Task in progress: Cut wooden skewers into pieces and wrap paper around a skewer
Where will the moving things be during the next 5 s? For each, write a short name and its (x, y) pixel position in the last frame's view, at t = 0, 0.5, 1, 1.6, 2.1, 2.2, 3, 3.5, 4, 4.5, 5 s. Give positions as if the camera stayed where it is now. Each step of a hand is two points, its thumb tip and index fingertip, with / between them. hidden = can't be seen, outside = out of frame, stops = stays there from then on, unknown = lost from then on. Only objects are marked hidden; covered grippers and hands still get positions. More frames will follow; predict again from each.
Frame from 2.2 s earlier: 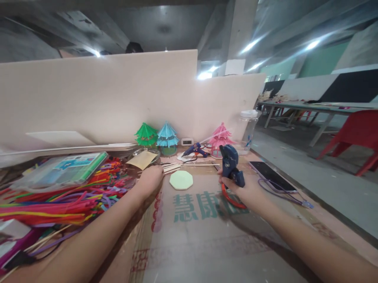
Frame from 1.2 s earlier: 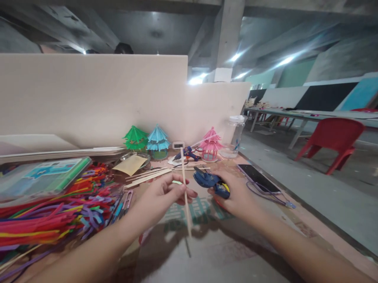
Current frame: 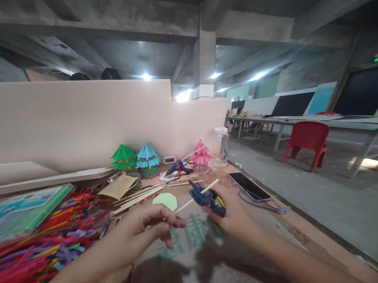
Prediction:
blue ratchet cutter: (207, 200) (203, 200) (206, 198) (203, 207) (209, 216) (209, 218) (212, 223) (201, 209) (195, 213) (199, 198) (205, 194)
wooden skewer: (184, 206) (176, 212) (163, 201) (177, 213) (181, 221) (182, 223) (185, 228) (176, 216) (165, 222) (172, 209) (174, 203)
left hand: (172, 228)/(178, 230) (176, 218)/(181, 220) (167, 202)/(172, 194) (172, 217)/(171, 228) (174, 219)/(176, 232) (175, 220)/(178, 232) (176, 225)/(183, 236) (192, 230)/(188, 201) (192, 226)/(187, 207) (181, 211)/(182, 216) (173, 204)/(176, 214)
right hand: (204, 205)/(201, 191) (208, 207)/(201, 191) (205, 205)/(202, 192) (216, 210)/(205, 193) (220, 206)/(213, 196) (221, 205)/(214, 196) (221, 205)/(217, 200) (217, 210)/(213, 206) (210, 209)/(207, 202) (209, 204)/(210, 201) (208, 200)/(210, 199)

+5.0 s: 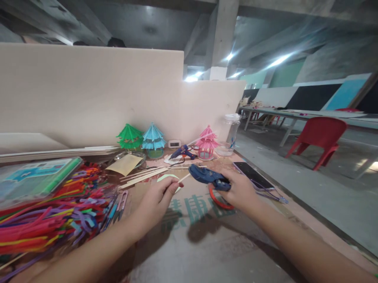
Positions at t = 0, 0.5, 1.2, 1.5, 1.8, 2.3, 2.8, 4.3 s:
blue ratchet cutter: (209, 177) (220, 167) (216, 172) (216, 173) (215, 173) (215, 172) (230, 158) (219, 159)
wooden skewer: (179, 182) (181, 174) (188, 169) (188, 169) (188, 169) (188, 169) (188, 169) hidden
left hand: (178, 182)/(180, 191) (181, 179)/(186, 179) (161, 159)/(160, 155) (166, 162)/(165, 159) (165, 163)/(163, 160) (166, 161)/(163, 158) (188, 169)/(187, 166) (184, 166)/(182, 164)
right hand: (212, 182)/(213, 181) (211, 175)/(212, 179) (208, 179)/(210, 179) (208, 179)/(210, 179) (208, 179)/(209, 179) (208, 180)/(209, 179) (215, 169)/(215, 172) (214, 167)/(214, 169)

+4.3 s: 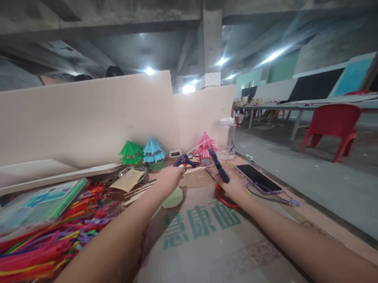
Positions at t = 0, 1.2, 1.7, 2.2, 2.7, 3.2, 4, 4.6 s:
blue ratchet cutter: (219, 166) (224, 165) (224, 163) (223, 162) (223, 162) (223, 162) (208, 185) (206, 191)
wooden skewer: hidden hidden hidden hidden hidden (208, 157) (173, 179) (181, 193)
left hand: (184, 177)/(182, 175) (160, 189)/(157, 182) (184, 182)/(183, 176) (203, 185)/(201, 179) (204, 187)/(202, 180) (205, 165)/(202, 160) (166, 185)/(171, 190) (173, 196)/(178, 196)
right hand: (214, 175)/(215, 176) (216, 176)/(218, 177) (217, 174)/(218, 176) (217, 174)/(218, 174) (217, 173)/(219, 174) (217, 173)/(218, 173) (206, 193)/(205, 184) (216, 197)/(208, 183)

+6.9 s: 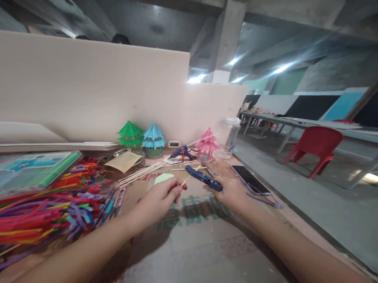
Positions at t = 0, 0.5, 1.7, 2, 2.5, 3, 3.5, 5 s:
blue ratchet cutter: (204, 178) (212, 179) (188, 210) (189, 209) (191, 197) (197, 186) (202, 185) (210, 178)
wooden skewer: (184, 182) (158, 158) hidden hidden hidden hidden hidden hidden
wooden skewer: hidden hidden hidden (158, 166) (157, 166) (164, 201) (165, 203) (187, 173)
left hand: (182, 186)/(180, 196) (158, 164)/(157, 171) (195, 164)/(194, 160) (161, 167)/(158, 165) (156, 169)/(153, 169) (154, 199)/(154, 196) (156, 205)/(158, 209) (185, 177)/(189, 181)
right hand: (206, 186)/(210, 187) (211, 185)/(209, 181) (205, 204)/(198, 197) (205, 204)/(197, 197) (206, 199)/(198, 187) (204, 192)/(201, 181) (208, 192)/(202, 181) (209, 183)/(209, 174)

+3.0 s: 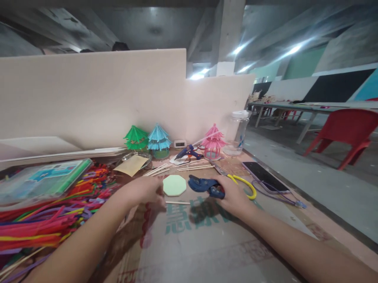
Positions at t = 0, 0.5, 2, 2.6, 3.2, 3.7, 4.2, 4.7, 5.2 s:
blue ratchet cutter: (206, 186) (210, 185) (217, 178) (218, 186) (227, 199) (221, 188) (211, 189) (212, 198) (218, 192)
wooden skewer: (172, 203) (172, 204) (191, 175) (196, 186) (204, 203) (193, 192) (181, 196) (182, 200) (184, 195)
left hand: (162, 201)/(162, 197) (163, 208)/(166, 211) (188, 179)/(194, 182) (189, 189)/(191, 200) (190, 198)/(199, 211) (205, 207)/(207, 190) (211, 204)/(207, 184) (217, 220)/(213, 180) (207, 213)/(209, 184)
right hand: (213, 192)/(208, 181) (217, 192)/(210, 180) (217, 183)/(216, 173) (227, 186)/(221, 172) (238, 181)/(234, 177) (235, 185)/(228, 181) (227, 187)/(220, 178) (227, 187)/(221, 177) (232, 181)/(226, 171)

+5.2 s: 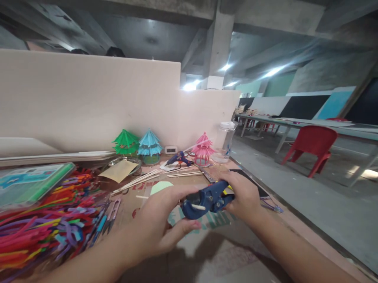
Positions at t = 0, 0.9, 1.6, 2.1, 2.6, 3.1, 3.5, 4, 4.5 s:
blue ratchet cutter: (207, 200) (203, 192) (200, 197) (203, 204) (204, 199) (207, 204) (207, 210) (207, 210) (205, 205)
wooden skewer: (174, 203) (171, 192) (169, 199) (171, 204) (172, 201) (175, 206) stops
left hand: (196, 220)/(199, 191) (180, 191)/(190, 185) (181, 201)/(182, 212) (182, 209)/(181, 222) (181, 205)/(181, 217) (182, 215)/(194, 207) (181, 216)/(204, 201) (184, 216)/(207, 197) (184, 214)/(205, 199)
right hand: (219, 188)/(214, 178) (215, 197)/(207, 189) (213, 201)/(207, 195) (213, 201)/(207, 192) (219, 193)/(211, 185) (224, 194)/(216, 190) (221, 193)/(215, 187) (222, 193)/(215, 188) (222, 193)/(213, 185)

